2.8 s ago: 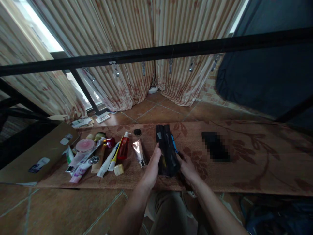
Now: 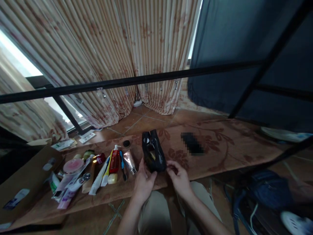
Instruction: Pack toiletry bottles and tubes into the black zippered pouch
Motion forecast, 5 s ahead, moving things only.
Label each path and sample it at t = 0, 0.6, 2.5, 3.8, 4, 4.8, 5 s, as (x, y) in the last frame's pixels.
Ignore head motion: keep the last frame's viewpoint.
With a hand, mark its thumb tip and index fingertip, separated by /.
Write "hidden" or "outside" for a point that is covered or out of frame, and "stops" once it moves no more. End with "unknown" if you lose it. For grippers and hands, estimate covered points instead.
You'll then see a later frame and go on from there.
small jar with yellow lid: hidden hidden hidden (133, 138) (137, 139) (135, 144) (136, 147)
red bottle with white cap: hidden hidden hidden (155, 141) (151, 143) (158, 133) (153, 134)
left hand: (154, 172)/(145, 157) (156, 173)/(149, 157) (145, 143)/(143, 138) (137, 139)/(135, 139) (140, 138)/(139, 140) (133, 138)/(137, 141) (138, 140)/(138, 142)
right hand: (168, 168)/(166, 163) (163, 172)/(160, 161) (159, 167)/(152, 165) (154, 142)/(152, 139) (151, 146)/(148, 144) (164, 128)/(164, 130) (159, 130)/(159, 131)

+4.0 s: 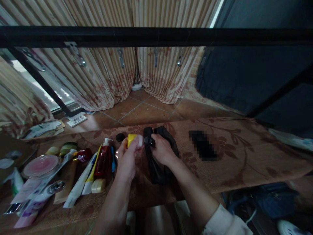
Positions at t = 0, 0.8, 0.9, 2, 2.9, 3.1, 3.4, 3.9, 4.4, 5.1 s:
black zippered pouch: (159, 157) (160, 159) (160, 159) (161, 158) (163, 157) (164, 155) (164, 152) (163, 148) (169, 148) (159, 139)
small jar with yellow lid: (135, 141) (131, 150) (132, 156) hidden (137, 159) stops
red bottle with white cap: (153, 142) (167, 133) (160, 135) (121, 133) (129, 142) (128, 143) (128, 146) stops
white and blue toothpaste tube: hidden hidden hidden hidden hidden hidden hidden (162, 130) (167, 133) (182, 142)
white tube with purple flowers: hidden hidden hidden hidden (166, 159) (167, 156) (166, 149) (167, 148) (175, 149) (209, 165)
left hand: (139, 138)/(136, 139) (129, 137)/(133, 141) (136, 143)/(136, 143) (132, 142)/(126, 137) (137, 148)/(129, 142) (138, 149)/(131, 144) (136, 146)/(127, 143) (133, 145)/(128, 135) (160, 160)/(163, 145) (154, 155)/(155, 140)
right hand: (152, 147)/(149, 143) (179, 127)/(178, 131) (170, 131)/(171, 131) (154, 144)/(151, 144) (165, 152)/(157, 144) (166, 150)/(159, 144) (168, 149)/(159, 144) (167, 141)/(161, 134) (171, 141)/(169, 135) (190, 144)/(182, 139)

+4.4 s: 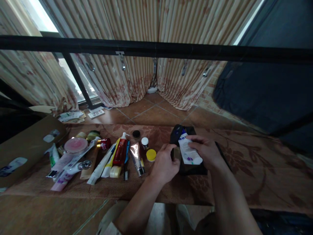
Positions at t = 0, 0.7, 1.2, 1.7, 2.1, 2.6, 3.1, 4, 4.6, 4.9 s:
black zippered pouch: (184, 150) (175, 140) (181, 149) (181, 149) (181, 149) (178, 150) (180, 149) (178, 153) stops
white and blue toothpaste tube: (183, 136) (201, 146) (181, 141) (173, 141) (145, 136) (127, 146) (136, 150) (140, 156) stops
white tube with purple flowers: (190, 152) (224, 171) (188, 161) hidden hidden hidden hidden (124, 142) (138, 142) (152, 146)
left hand: (173, 159)/(179, 147) (168, 154)/(170, 141) (176, 149)/(178, 146) (178, 151)/(177, 147) (147, 139)/(148, 139) (129, 147)/(130, 147) (129, 147)/(127, 147) (121, 142)/(121, 138) (133, 131)/(155, 135) (153, 133)/(166, 135)
right hand: (187, 143)/(185, 138) (208, 149)/(200, 143) (188, 148)/(183, 135) (180, 145)/(184, 128) (193, 139)/(196, 134) (186, 144)/(187, 139) (186, 146)/(183, 139) (184, 143)/(185, 139) (184, 139)/(184, 136) (184, 141)/(185, 136)

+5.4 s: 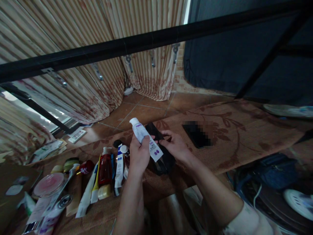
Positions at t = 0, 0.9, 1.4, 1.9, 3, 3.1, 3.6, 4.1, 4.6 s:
black zippered pouch: (160, 150) (157, 148) (157, 148) (155, 150) (154, 151) (152, 152) (148, 155) (145, 156) (155, 148)
white tube with purple flowers: (146, 140) (159, 157) (158, 151) stops
red pump bottle: (105, 168) (105, 168) (105, 168) (105, 168) (105, 168) (105, 168) (105, 168) (98, 165) (105, 161)
left hand: (149, 135)/(146, 133) (161, 146)/(159, 143) (120, 142)/(118, 138) unknown

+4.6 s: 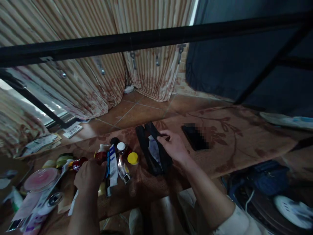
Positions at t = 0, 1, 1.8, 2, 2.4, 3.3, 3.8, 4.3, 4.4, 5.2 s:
red pump bottle: (100, 159) hidden (137, 151) (142, 151) (153, 149) stops

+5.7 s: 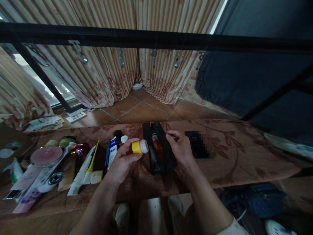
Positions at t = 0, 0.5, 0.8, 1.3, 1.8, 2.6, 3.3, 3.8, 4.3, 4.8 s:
small jar with yellow lid: (140, 147) (139, 151) (136, 151) (134, 157) (133, 158) (130, 157) (130, 157) (130, 157) (130, 157) hidden
left hand: (142, 155)/(140, 140) (139, 158)/(145, 141) (139, 153)/(142, 145) (136, 162)/(136, 154) (133, 162)/(134, 153) (149, 155)/(145, 142) (140, 145)/(139, 141) (126, 145)/(121, 135) (126, 139)/(124, 132) (137, 162)/(135, 154)
right hand: (168, 135)/(166, 133) (166, 135)/(165, 134) (166, 137)/(166, 135) (165, 138)/(165, 136) (165, 137)/(164, 136) (171, 139)/(168, 132) (172, 136)/(174, 133) (173, 134)/(173, 132) stops

